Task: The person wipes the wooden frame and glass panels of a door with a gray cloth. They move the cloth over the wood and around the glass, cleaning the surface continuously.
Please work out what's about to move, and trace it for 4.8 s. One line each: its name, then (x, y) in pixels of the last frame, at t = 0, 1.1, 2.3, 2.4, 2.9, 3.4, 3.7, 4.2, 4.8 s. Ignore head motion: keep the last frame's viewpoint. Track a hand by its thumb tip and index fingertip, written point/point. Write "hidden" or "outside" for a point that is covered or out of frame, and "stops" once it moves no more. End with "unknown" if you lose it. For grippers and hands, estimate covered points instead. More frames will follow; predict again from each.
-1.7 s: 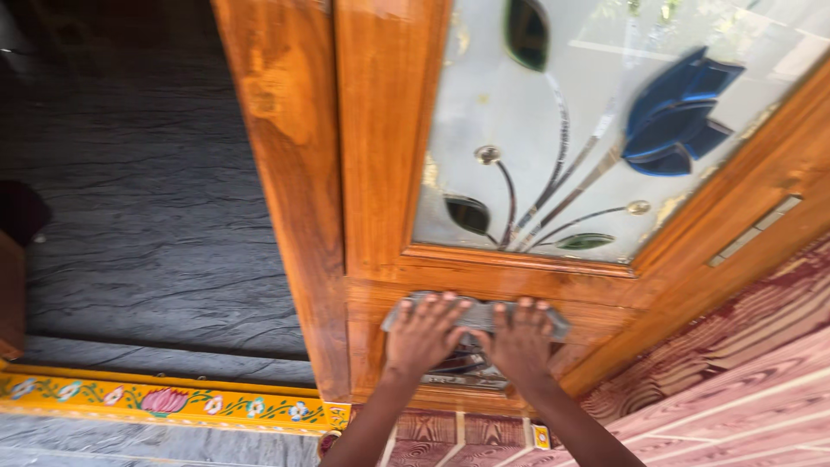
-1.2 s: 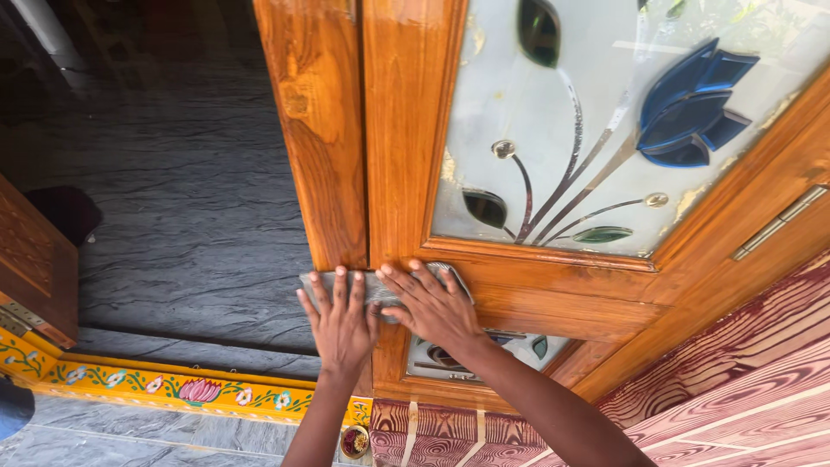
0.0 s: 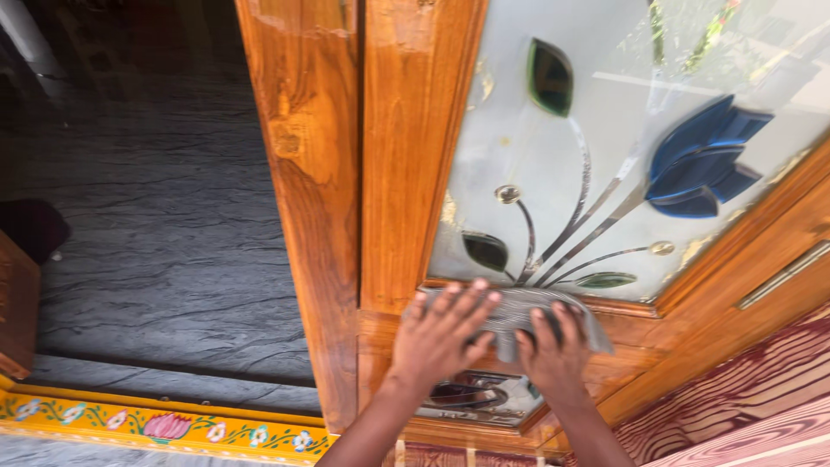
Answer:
gray cloth: (515, 318) (609, 328) (373, 288) (372, 273) outside (371, 14) (393, 116) (376, 294) (509, 316)
left hand: (494, 331)/(497, 292) (588, 356)/(594, 307) (379, 329)/(340, 293) (378, 310)/(336, 273) (405, 67)/outside unknown
right hand: (520, 331)/(537, 313) (603, 344)/(642, 317) (372, 323)/(370, 279) (366, 309)/(364, 261) (396, 29)/outside (402, 4)/outside (371, 149)/(396, 55) (357, 327)/(360, 284) (501, 331)/(524, 297)

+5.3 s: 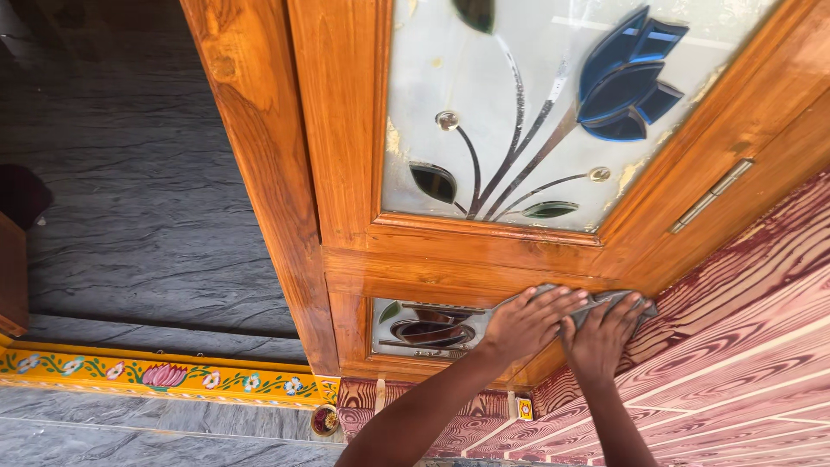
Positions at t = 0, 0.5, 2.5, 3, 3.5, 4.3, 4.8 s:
gray cloth: (584, 306) (397, 280) hidden outside (665, 278) (365, 254) (279, 66)
left hand: (562, 324)/(582, 297) (380, 297)/(377, 270) unknown
right hand: (566, 312)/(615, 290) (392, 292)/(406, 263) unknown

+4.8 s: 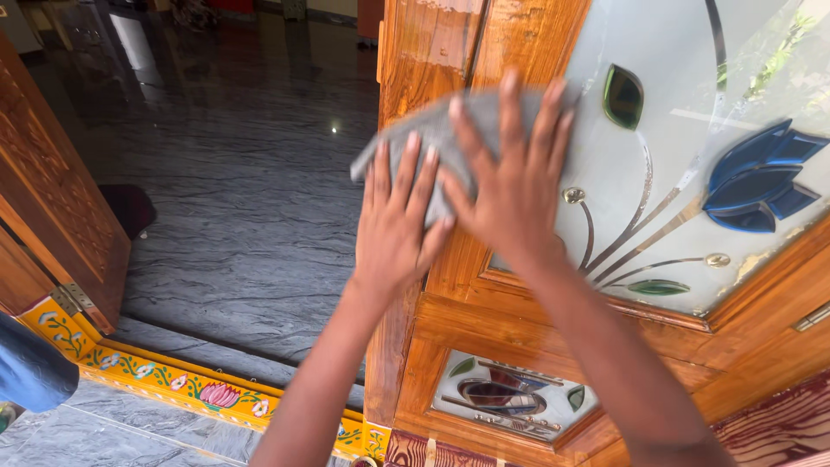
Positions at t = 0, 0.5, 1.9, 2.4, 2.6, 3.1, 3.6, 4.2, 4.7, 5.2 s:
gray cloth: (460, 140) (490, 91) (689, 390) (706, 370) (610, 332) (451, 315) (422, 350) (562, 393) (718, 375) (513, 299)
left hand: (451, 215)/(429, 153) (484, 151)/(446, 79) (666, 439)/(665, 391) (680, 391)/(718, 366) (603, 357)/(631, 326) (444, 329)/(451, 304) (416, 364)/(409, 339) (553, 419)/(550, 375) (702, 417)/(732, 378) (501, 318)/(499, 279)
right hand: (440, 169)/(452, 106) (474, 124)/(507, 54) (669, 396)/(700, 369) (653, 364)/(727, 378) (578, 357)/(640, 351) (437, 343)/(466, 319) (420, 371)/(421, 344) (563, 409)/(575, 377) (693, 395)/(774, 380) (495, 327)/(536, 303)

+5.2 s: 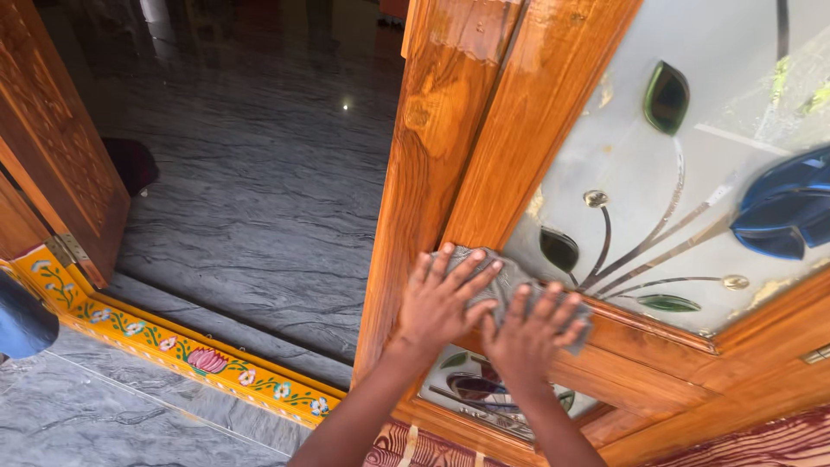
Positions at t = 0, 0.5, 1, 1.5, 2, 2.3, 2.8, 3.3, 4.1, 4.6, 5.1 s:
gray cloth: (508, 285) (443, 280) (463, 296) (688, 344) (762, 349) (680, 405) (669, 400) (604, 290) (401, 228) (382, 312) (413, 298)
left hand: (494, 304)/(496, 263) (441, 294)/(424, 256) (481, 320)/(436, 268) (672, 381)/(682, 322) (787, 415)/(800, 349) (689, 455)/(705, 402) (674, 446)/(692, 396) (583, 319)/(589, 268) (377, 247)/(359, 208) (365, 328)/(349, 299) (409, 314)/(380, 275)
right hand: (487, 312)/(532, 291) (442, 305)/(458, 273) (464, 321)/(474, 286) (673, 360)/(730, 339) (751, 350)/outside (670, 403)/(731, 406) (661, 407)/(715, 400) (594, 312)/(644, 287) (387, 248)/(393, 208) (368, 326)/(361, 296) (417, 318)/(419, 288)

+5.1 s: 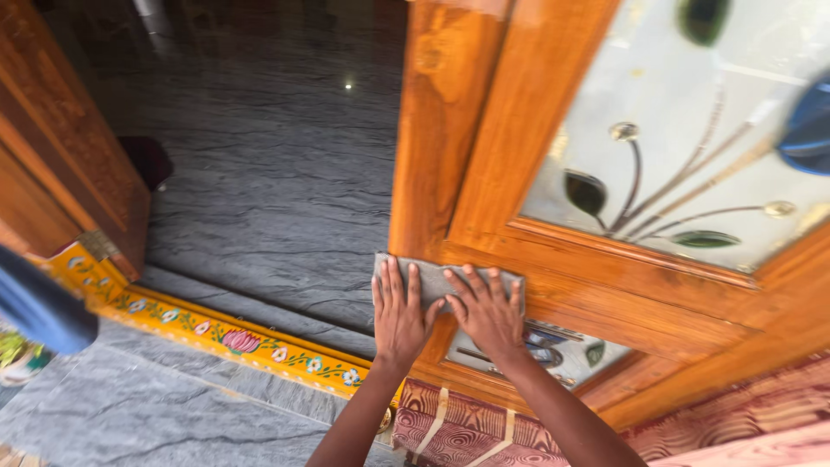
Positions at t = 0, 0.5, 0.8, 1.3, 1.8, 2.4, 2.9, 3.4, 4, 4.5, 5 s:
gray cloth: (445, 284) (643, 329) (716, 336) (577, 259) (455, 262) (437, 292) (453, 294) (510, 237) (582, 316) (779, 299) (667, 402)
left hand: (443, 300)/(410, 265) (618, 347)/(625, 311) (692, 349)/(737, 322) (569, 276)/(576, 236) (459, 274)/(441, 237) (431, 300)/(410, 270) (448, 308)/(428, 271) (506, 261)/(487, 215) (573, 326)/(576, 294) (756, 330)/(806, 299) (631, 416)/(664, 392)
right hand: (449, 302)/(449, 273) (636, 342)/(676, 319) (708, 354)/(771, 344) (579, 279)/(644, 257) (468, 284)/(464, 261) (440, 309)/(436, 284) (473, 311)/(461, 287) (531, 270)/(533, 245) (588, 340)/(604, 318) (782, 332)/(818, 304) (643, 411)/(663, 393)

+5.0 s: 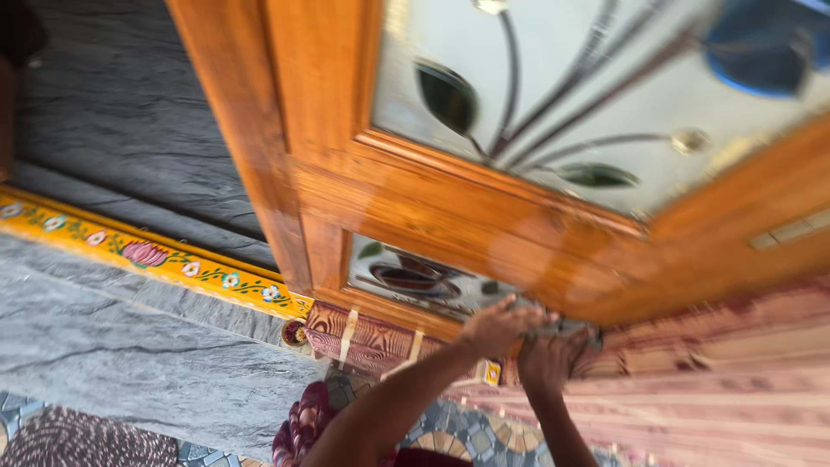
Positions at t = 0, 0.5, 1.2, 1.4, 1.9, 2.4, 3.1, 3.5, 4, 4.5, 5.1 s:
gray cloth: (555, 327) (451, 333) (278, 288) (269, 271) (258, 202) (305, 113) outside outside outside outside (231, 124)
left hand: (518, 338)/(553, 318) (430, 353)/(446, 324) (279, 310)/(256, 295) (269, 283)/(243, 273) (267, 217)/(240, 190) (317, 153)/(240, 76) outside unknown
right hand: (530, 334)/(554, 317) (444, 348)/(445, 319) (315, 293)/(303, 278) (290, 281)/(271, 259) (291, 235)/(275, 201) (365, 201)/(381, 161) outside unknown

